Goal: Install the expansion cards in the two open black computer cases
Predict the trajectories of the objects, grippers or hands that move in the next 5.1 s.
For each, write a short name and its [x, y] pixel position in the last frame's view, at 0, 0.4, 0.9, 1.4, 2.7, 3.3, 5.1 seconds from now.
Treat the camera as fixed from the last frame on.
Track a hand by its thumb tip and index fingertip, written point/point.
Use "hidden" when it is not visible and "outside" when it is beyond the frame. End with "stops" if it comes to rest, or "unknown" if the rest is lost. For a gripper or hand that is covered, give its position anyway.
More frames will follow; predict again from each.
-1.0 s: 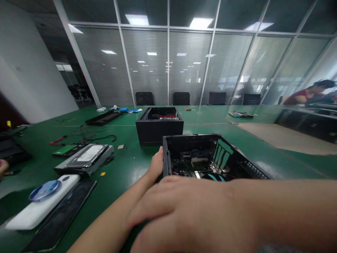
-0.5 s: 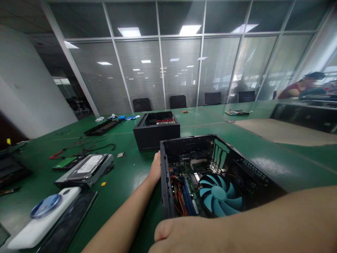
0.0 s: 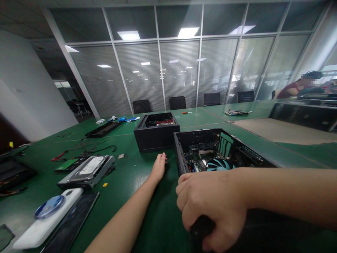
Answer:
black computer case with teal fan: [232, 184] [235, 162] [232, 151] [230, 144] [233, 129] stops
black computer case with black fan: [157, 131] [157, 131] [157, 131] [157, 131] [157, 131] [159, 131] [200, 195]
red expansion card: [165, 122] [165, 122] [165, 122] [165, 122] [165, 122] [165, 122] [194, 151]
left hand: [163, 153]/[167, 157] [168, 155]/[170, 160] [169, 156]/[172, 161] [172, 157]/[173, 163] [180, 161]/[179, 158] [161, 128]/[154, 130] [191, 153]/[190, 150]
right hand: outside/[202, 231] [213, 183]/[204, 180] unknown

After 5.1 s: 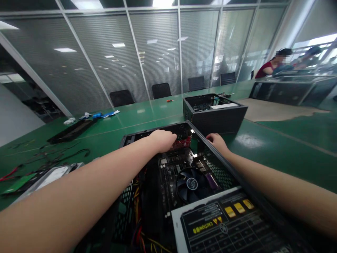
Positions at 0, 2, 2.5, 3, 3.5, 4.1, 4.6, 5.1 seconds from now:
red expansion card: [179, 143] [170, 157] [170, 157] [170, 158] [170, 157] [169, 158] [170, 157] [174, 153]
left hand: [175, 147]/[174, 143] [162, 157]/[167, 155] [163, 160]/[168, 153] [168, 170]/[166, 157] [177, 164]/[166, 157] [176, 150]/[168, 154] [171, 159]/[167, 155] [173, 154]/[168, 150]
right hand: [208, 140]/[208, 140] [208, 146]/[207, 142] stops

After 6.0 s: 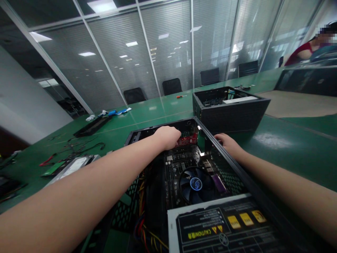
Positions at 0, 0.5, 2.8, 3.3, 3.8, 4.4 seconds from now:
black computer case with black fan: [183, 195] [183, 195] hidden hidden [165, 160] [147, 122]
right hand: [213, 146]/[212, 142] [212, 146]/[211, 143] [233, 139]/[224, 131] unknown

